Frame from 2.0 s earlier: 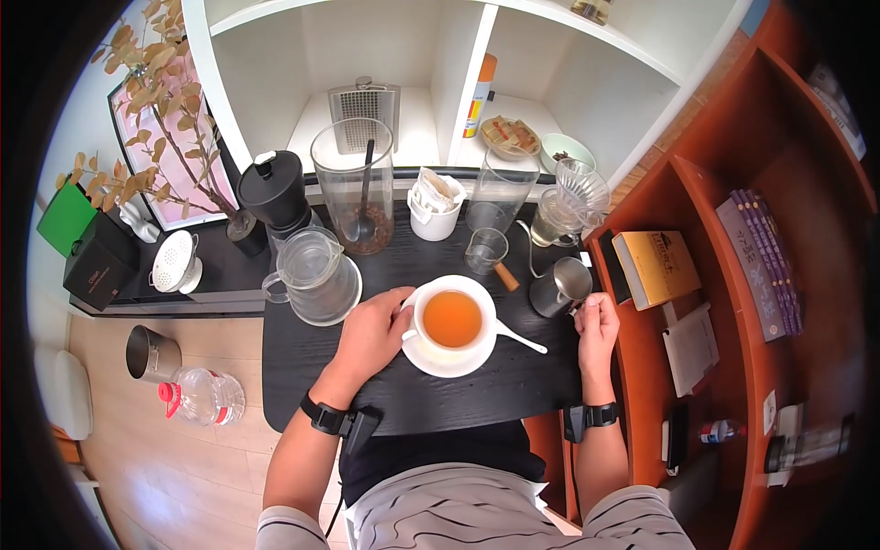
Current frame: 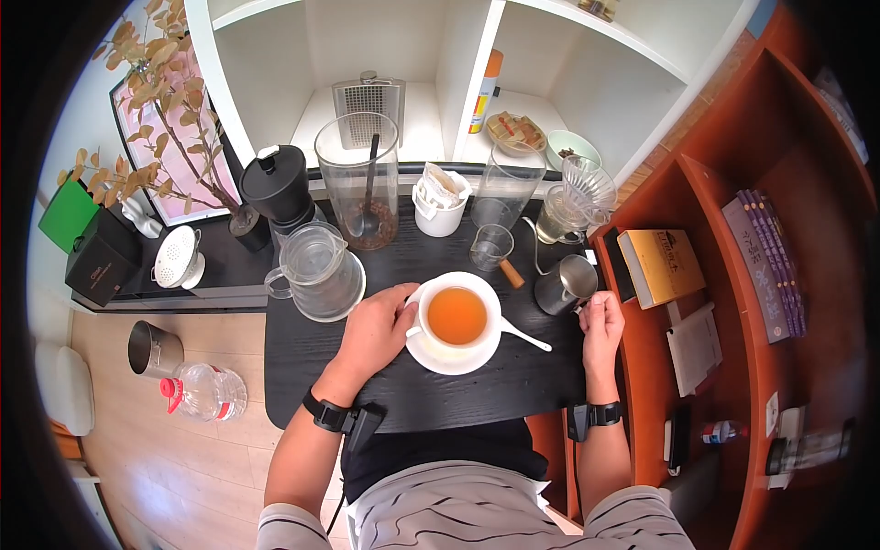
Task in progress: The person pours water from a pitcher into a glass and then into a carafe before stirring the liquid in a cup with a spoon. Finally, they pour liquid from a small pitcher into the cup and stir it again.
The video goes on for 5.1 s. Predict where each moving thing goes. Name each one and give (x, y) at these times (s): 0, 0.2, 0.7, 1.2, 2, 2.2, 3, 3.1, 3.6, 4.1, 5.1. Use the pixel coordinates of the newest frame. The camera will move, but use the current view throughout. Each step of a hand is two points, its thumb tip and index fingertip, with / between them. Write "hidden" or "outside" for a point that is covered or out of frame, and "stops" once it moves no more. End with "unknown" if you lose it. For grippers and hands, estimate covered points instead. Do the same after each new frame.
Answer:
right hand: (596, 292)/(588, 305) (595, 293)/(587, 306) (595, 294)/(587, 306) (595, 293)/(587, 306) (595, 293)/(587, 306) (596, 292)/(587, 305) (593, 293)/(584, 304) (593, 293)/(584, 302) (542, 336)/(552, 331) (518, 340)/(522, 331) (510, 338)/(513, 330)

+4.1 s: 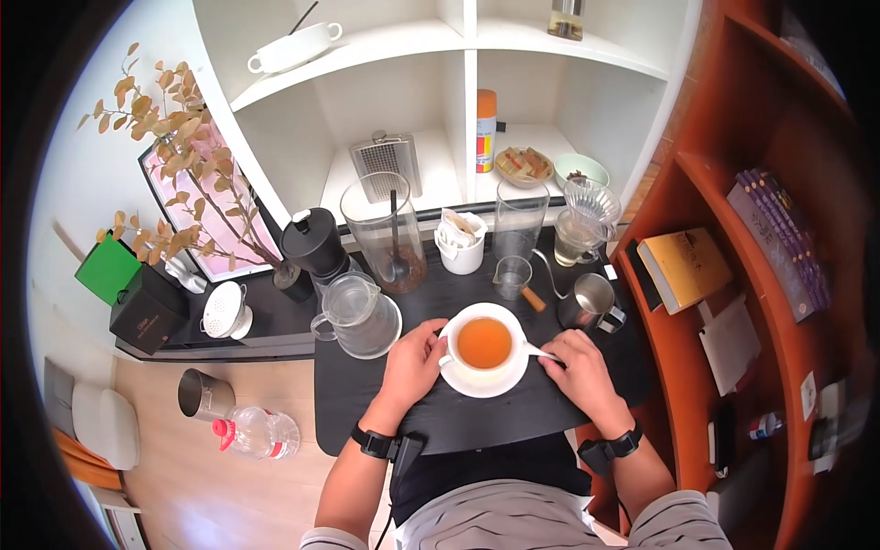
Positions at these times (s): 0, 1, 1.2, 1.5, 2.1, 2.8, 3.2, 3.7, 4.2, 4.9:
white ceramic spoon: (542, 353) (541, 356) (541, 355) (540, 354) (540, 355) (541, 354) (540, 353) (543, 351) (543, 318) (498, 322)

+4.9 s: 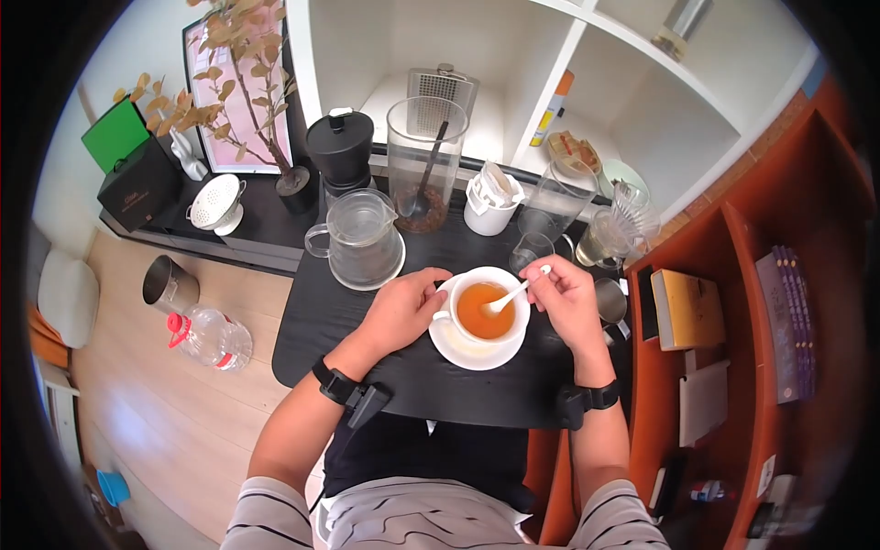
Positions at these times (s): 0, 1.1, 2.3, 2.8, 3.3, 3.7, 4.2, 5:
white ceramic spoon: (512, 294) (525, 289) (518, 294) (529, 272) (514, 304) (533, 275) (519, 289) (526, 267)
left hand: (442, 296)/(449, 277) (456, 294)/(460, 276) (451, 288)/(465, 274) (452, 289)/(467, 274) (454, 291)/(466, 276) (453, 290)/(462, 273) (453, 288)/(453, 266) (449, 278)/(457, 266)
right hand: (528, 270)/(521, 276) (539, 269)/(528, 273) (539, 274)/(528, 282) (567, 265)/(550, 269) (539, 275)/(525, 287) (572, 265)/(552, 269) (543, 271)/(532, 275) (559, 268)/(547, 263)

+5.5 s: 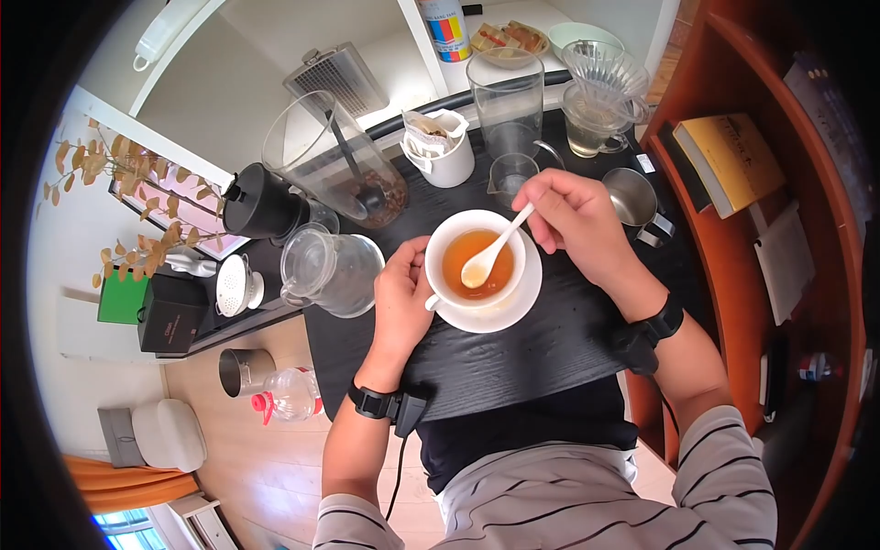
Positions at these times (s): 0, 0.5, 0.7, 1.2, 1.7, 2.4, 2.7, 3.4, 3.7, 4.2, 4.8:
white ceramic spoon: (498, 246) (492, 221) (505, 247) (489, 212) (498, 245) (506, 246) (495, 243) (498, 244) (488, 242) (515, 241) (515, 244)
left hand: (435, 260)/(437, 240) (433, 259)/(436, 241) (433, 259)/(437, 240) (433, 259)/(437, 239) (433, 257)/(437, 240) (431, 259)/(435, 240) (436, 265)/(435, 244) (430, 277)/(426, 253) (425, 275)/(423, 253) (422, 273)/(419, 256) (417, 275)/(412, 253)
right hand: (525, 189)/(513, 213) (528, 193)/(511, 207) (520, 200)/(512, 222) (539, 180)/(518, 196) (522, 197)/(511, 220) (519, 205)/(512, 225) (522, 208)/(514, 223) (503, 227)/(498, 226) (504, 222)/(494, 225) (533, 221)/(525, 215) (581, 256)/(580, 231)

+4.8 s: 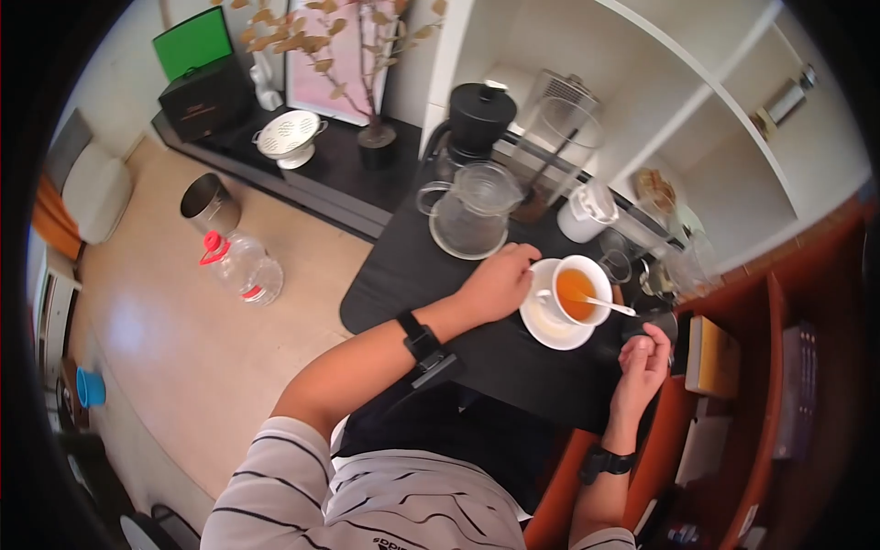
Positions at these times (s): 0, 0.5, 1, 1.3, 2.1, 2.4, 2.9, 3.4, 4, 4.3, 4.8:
left hand: (529, 271)/(537, 255) (530, 274)/(537, 259) (529, 273)/(537, 260) (529, 274)/(536, 261) (531, 275)/(537, 263) (530, 275)/(537, 262) (529, 274)/(536, 259) (525, 271)/(535, 255) (504, 279)/(524, 259) (486, 291)/(506, 269) (396, 436)/(390, 432)
right hand: (639, 337)/(643, 324) (619, 345)/(605, 349) (626, 319)/(617, 325) (620, 302)/(615, 309) (639, 304)/(629, 296) (638, 305)/(634, 296) (625, 319)/(627, 306) (542, 463)/(541, 468) (523, 504)/(526, 511) (524, 485)/(518, 498) (541, 469)/(545, 473)

